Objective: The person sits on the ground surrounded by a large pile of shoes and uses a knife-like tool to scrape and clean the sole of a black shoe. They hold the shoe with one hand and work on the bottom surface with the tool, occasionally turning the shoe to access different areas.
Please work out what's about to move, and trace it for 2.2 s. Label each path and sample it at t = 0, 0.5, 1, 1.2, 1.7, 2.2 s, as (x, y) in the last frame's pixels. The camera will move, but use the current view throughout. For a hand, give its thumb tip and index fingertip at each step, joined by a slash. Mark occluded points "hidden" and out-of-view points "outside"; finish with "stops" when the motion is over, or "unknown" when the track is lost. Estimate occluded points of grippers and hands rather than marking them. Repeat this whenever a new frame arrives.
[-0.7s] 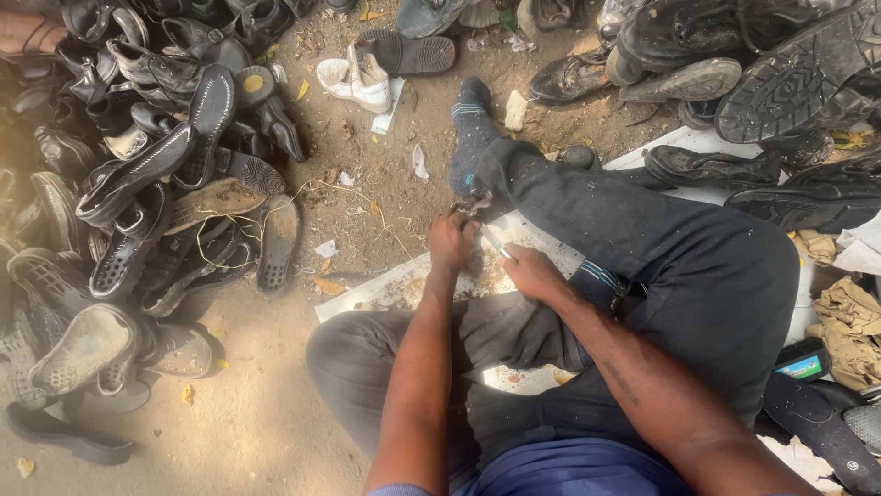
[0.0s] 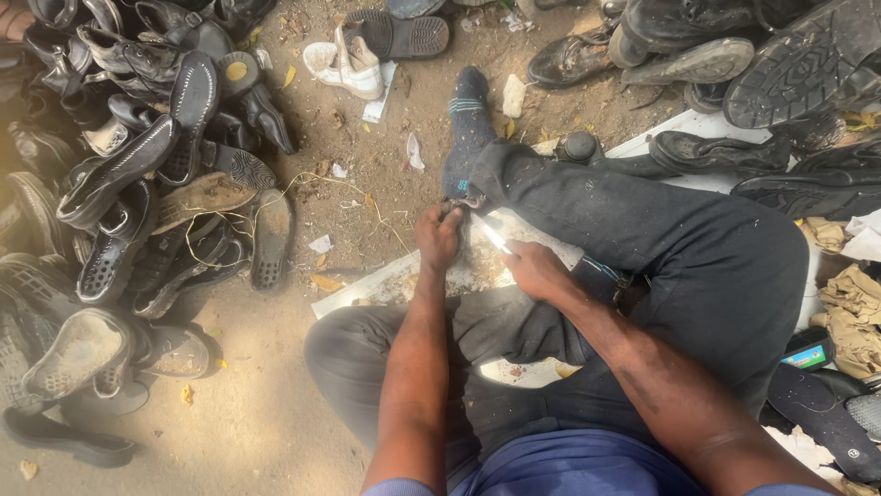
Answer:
knife with shiny blade: (494, 237) (486, 219) (487, 246) (483, 248) (511, 261) (494, 245)
left hand: (456, 211)/(456, 227) (460, 210)/(458, 228) (452, 211)/(455, 217) (451, 213)/(452, 219) (460, 210)/(458, 211) (455, 198)/(451, 199)
right hand: (505, 257)/(507, 255) (494, 226)/(499, 235) (494, 257)/(488, 249) (485, 256)/(486, 260) (526, 284)/(528, 285) (502, 257)/(502, 251)

